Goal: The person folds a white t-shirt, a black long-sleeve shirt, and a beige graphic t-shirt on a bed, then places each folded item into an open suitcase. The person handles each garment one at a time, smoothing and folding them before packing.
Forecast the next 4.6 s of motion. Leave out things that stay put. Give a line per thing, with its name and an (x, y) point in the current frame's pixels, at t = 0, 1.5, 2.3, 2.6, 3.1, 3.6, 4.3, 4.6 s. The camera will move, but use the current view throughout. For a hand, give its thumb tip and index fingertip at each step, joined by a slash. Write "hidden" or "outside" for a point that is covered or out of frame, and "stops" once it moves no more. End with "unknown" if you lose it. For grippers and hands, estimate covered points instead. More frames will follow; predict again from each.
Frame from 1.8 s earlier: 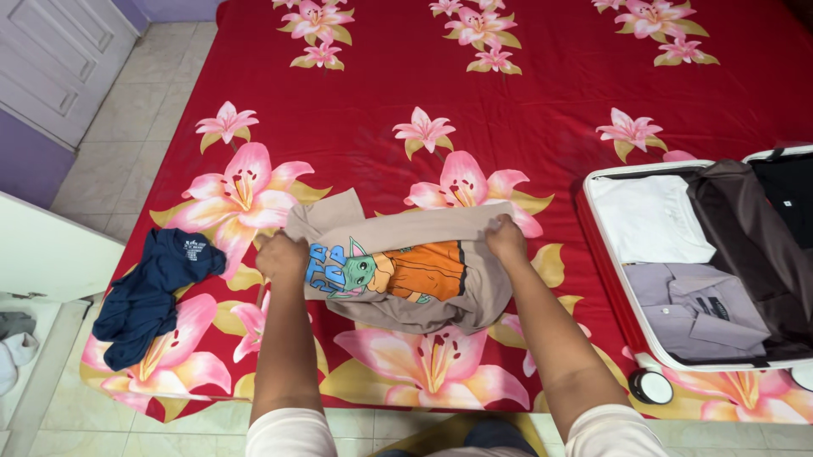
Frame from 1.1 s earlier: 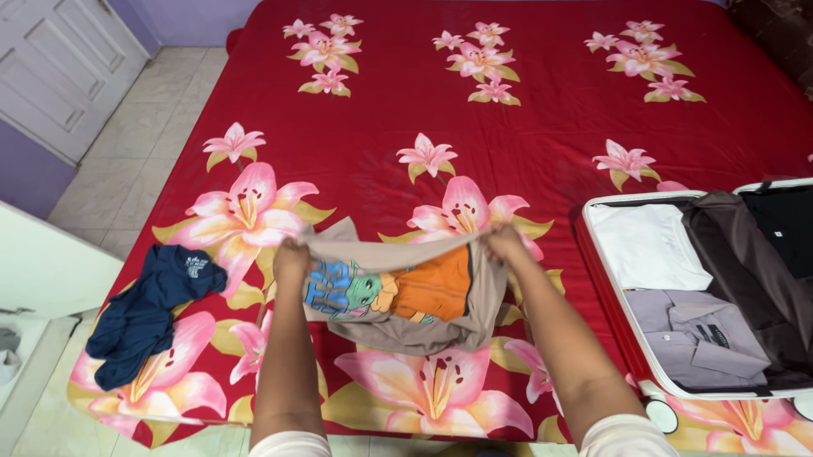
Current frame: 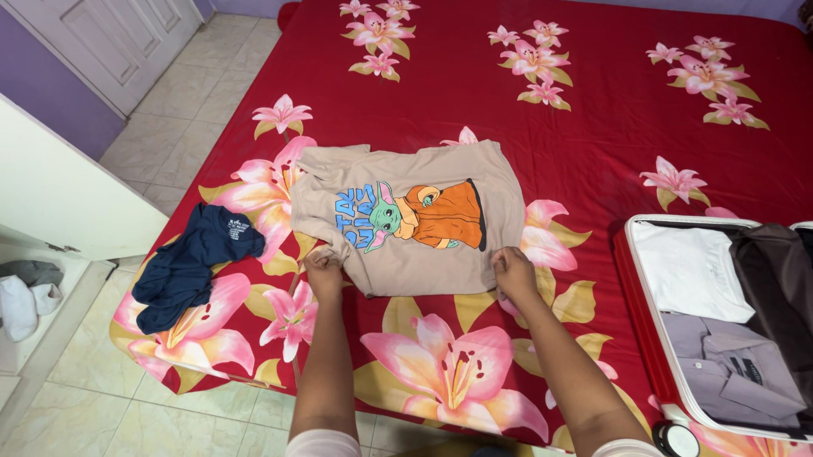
beige Star Wars graphic t-shirt: (409, 218) (405, 224) (408, 237) (409, 234) (409, 234) (410, 237) (414, 239) (417, 237)
left hand: (336, 256)/(322, 251) (291, 285)/(267, 269) (306, 331)/(299, 325) (388, 324)/(377, 300) (382, 310)/(375, 304) (374, 310)/(369, 303) (330, 322)/(321, 313) (319, 323)/(301, 325)
right hand: (493, 264)/(495, 261) (511, 258)/(512, 254) (515, 284)/(513, 271) (521, 291)/(522, 280) (507, 303)/(525, 286) (553, 269)/(557, 257) (524, 295)/(521, 284) (500, 307)/(490, 293)

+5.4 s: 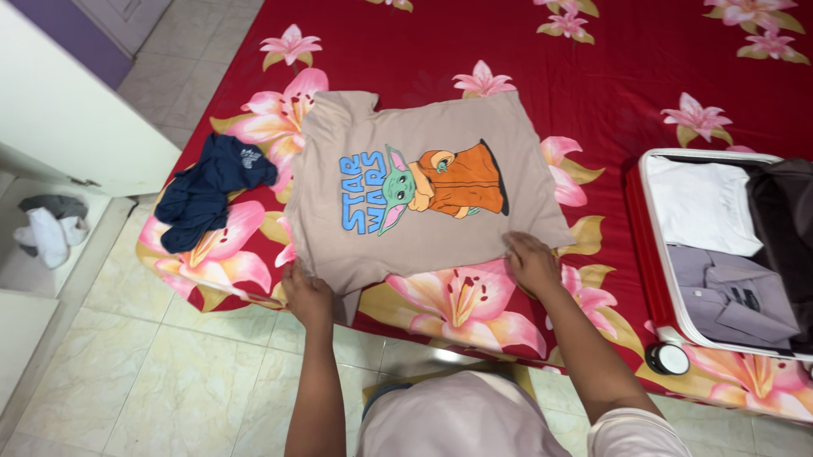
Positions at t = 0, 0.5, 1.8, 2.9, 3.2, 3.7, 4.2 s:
beige Star Wars graphic t-shirt: (419, 187) (413, 195) (421, 203) (422, 211) (415, 208) (417, 210) (420, 202)
left hand: (314, 282)/(297, 259) (383, 274)/(370, 247) (370, 221)/(353, 198) (308, 149)/(295, 149) (299, 137)/(281, 135) (300, 141)/(290, 143) (294, 159)/(290, 157)
right hand: (514, 252)/(512, 238) (572, 231)/(579, 232) (477, 218)/(491, 198) (481, 134)/(477, 113) (478, 134)/(474, 110) (479, 125)/(480, 112) (496, 145)/(499, 135)

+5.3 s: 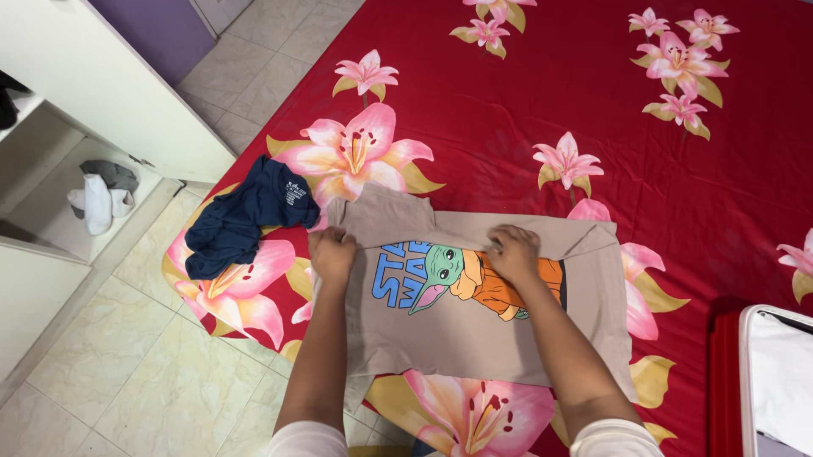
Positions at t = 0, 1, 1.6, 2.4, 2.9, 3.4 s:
left hand: (348, 237)/(341, 234) (363, 244)/(355, 239) (340, 211)/(332, 216) (337, 222)/(326, 204) (352, 235)/(348, 230) (350, 244)/(344, 239)
right hand: (490, 247)/(491, 237) (430, 236)/(431, 215) (463, 222)/(464, 223) (439, 224)/(442, 218) (422, 234)/(432, 217) (423, 241)/(428, 226)

